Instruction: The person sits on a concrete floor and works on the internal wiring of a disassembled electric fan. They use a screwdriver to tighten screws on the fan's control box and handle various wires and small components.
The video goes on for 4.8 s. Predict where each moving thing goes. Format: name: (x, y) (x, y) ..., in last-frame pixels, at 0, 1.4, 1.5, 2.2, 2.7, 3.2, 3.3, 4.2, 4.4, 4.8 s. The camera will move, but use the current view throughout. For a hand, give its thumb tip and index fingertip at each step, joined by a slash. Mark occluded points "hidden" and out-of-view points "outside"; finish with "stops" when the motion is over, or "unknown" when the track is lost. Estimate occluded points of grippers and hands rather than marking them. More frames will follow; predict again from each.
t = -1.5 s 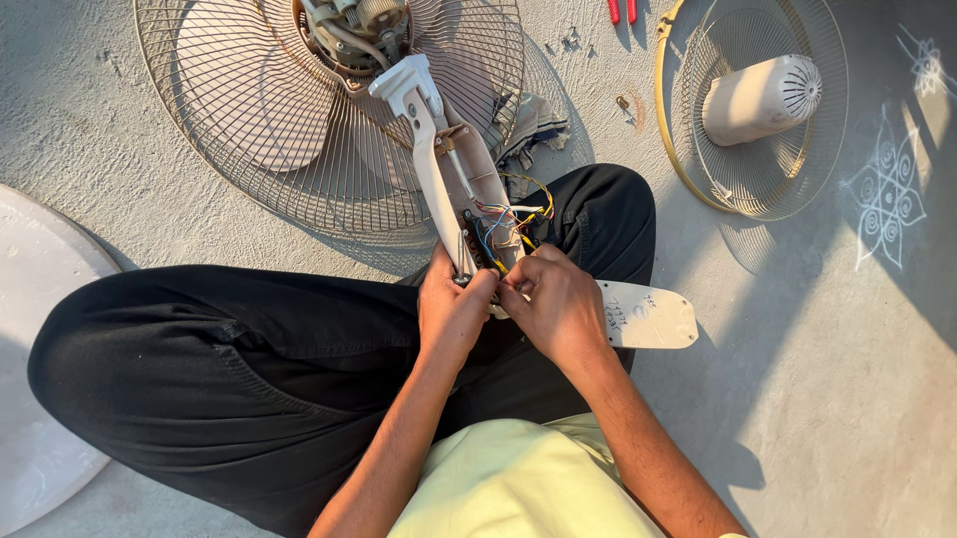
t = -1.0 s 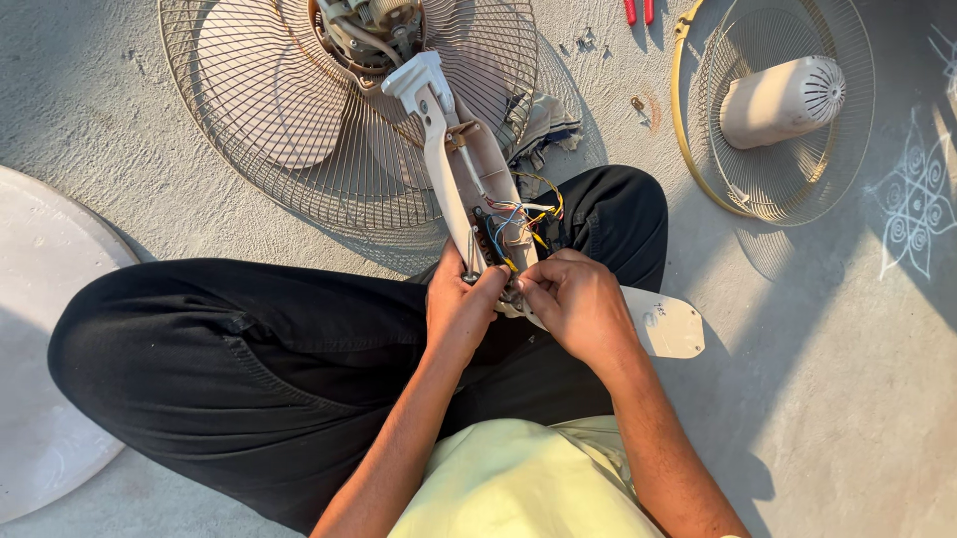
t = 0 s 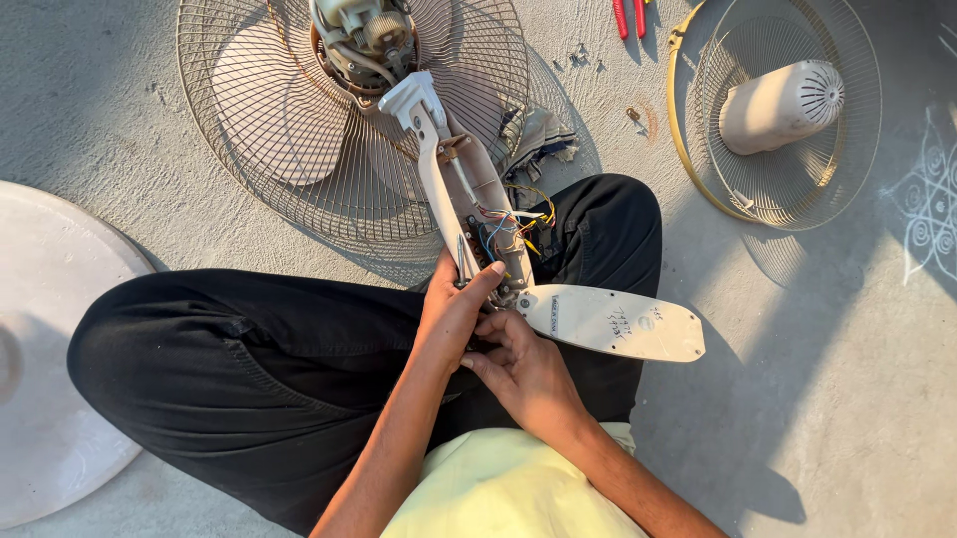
electric fan with open control housing: (458, 161) (454, 171) (449, 174) (462, 197) (469, 202) (471, 198) (468, 196) (462, 193) (462, 195) (459, 200)
black-handled screwdriver: hidden (733, 346) (723, 336) (670, 314) (728, 280) (591, 295) (583, 296) (578, 297) (579, 299) (647, 263)
left hand: (498, 266)/(483, 234) (465, 231)/(478, 222) (466, 236)/(479, 220) (502, 269)/(507, 247) (511, 274)/(519, 252) (515, 271)/(528, 250) (515, 268)/(531, 247) (515, 270)/(516, 239) (517, 274)/(512, 239) (511, 273)/(501, 239)
right hand: (469, 356)/(483, 333) (696, 341)/(676, 337) (687, 334)/(669, 329) (647, 330)/(618, 320) (696, 298)/(687, 287) (596, 327)/(592, 317) (585, 327)/(586, 316) (586, 323)/(579, 301) (586, 326)/(577, 303) (641, 288)/(631, 248)

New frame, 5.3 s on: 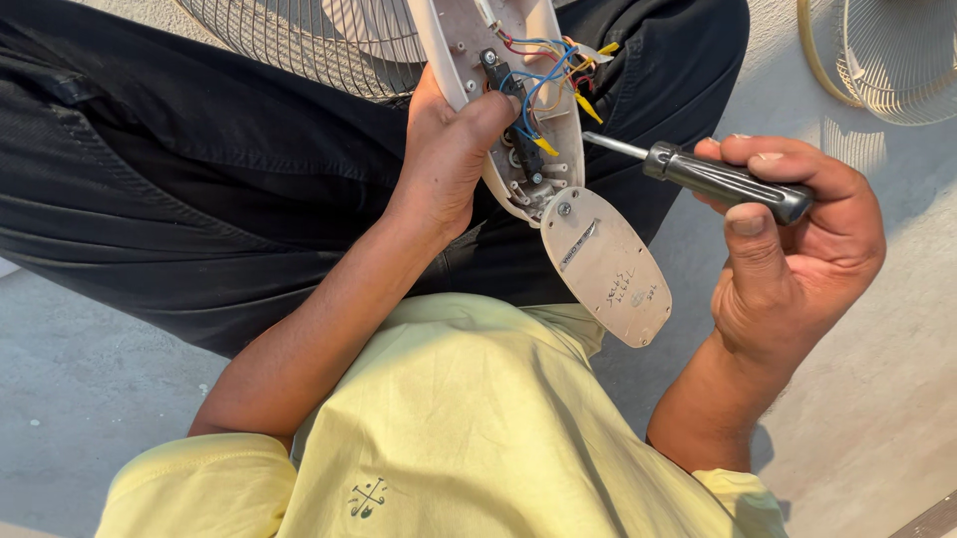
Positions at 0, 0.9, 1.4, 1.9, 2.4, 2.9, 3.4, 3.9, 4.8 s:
electric fan with open control housing: (486, 18) (479, 7) (480, 5) (481, 0) outside outside outside outside outside
black-handled screwdriver: (697, 172) (632, 188) (627, 197) (632, 190) (599, 143) (550, 31) (569, 41) (548, 19) outside
left hand: (509, 110)/(523, 47) (511, 117)/(511, 60) (512, 114)/(512, 61) (511, 113)/(509, 51) (477, 40)/outside outside outside outside outside
right hand: (735, 208)/(775, 174) (651, 221)/(724, 176) (639, 230)/(714, 184) (645, 217)/(698, 167) (599, 167)/(646, 123) (576, 30)/outside (571, 67)/outside (560, 52)/outside outside

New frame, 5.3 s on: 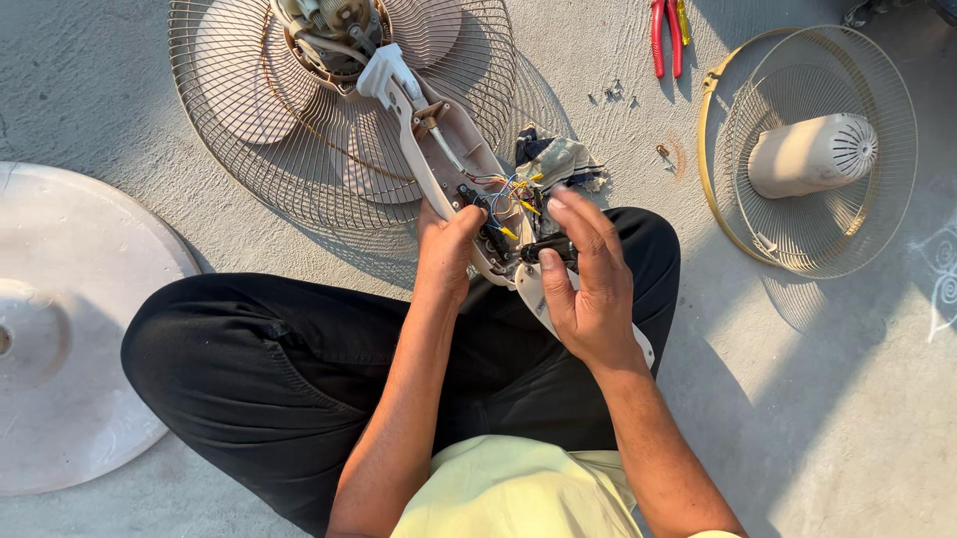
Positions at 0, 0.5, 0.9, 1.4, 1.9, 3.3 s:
right hand: (538, 255)/(553, 215) (536, 254)/(563, 210) (520, 238)/(541, 199) (513, 249)/(521, 202) (517, 260)/(553, 216) (511, 240)/(542, 206)

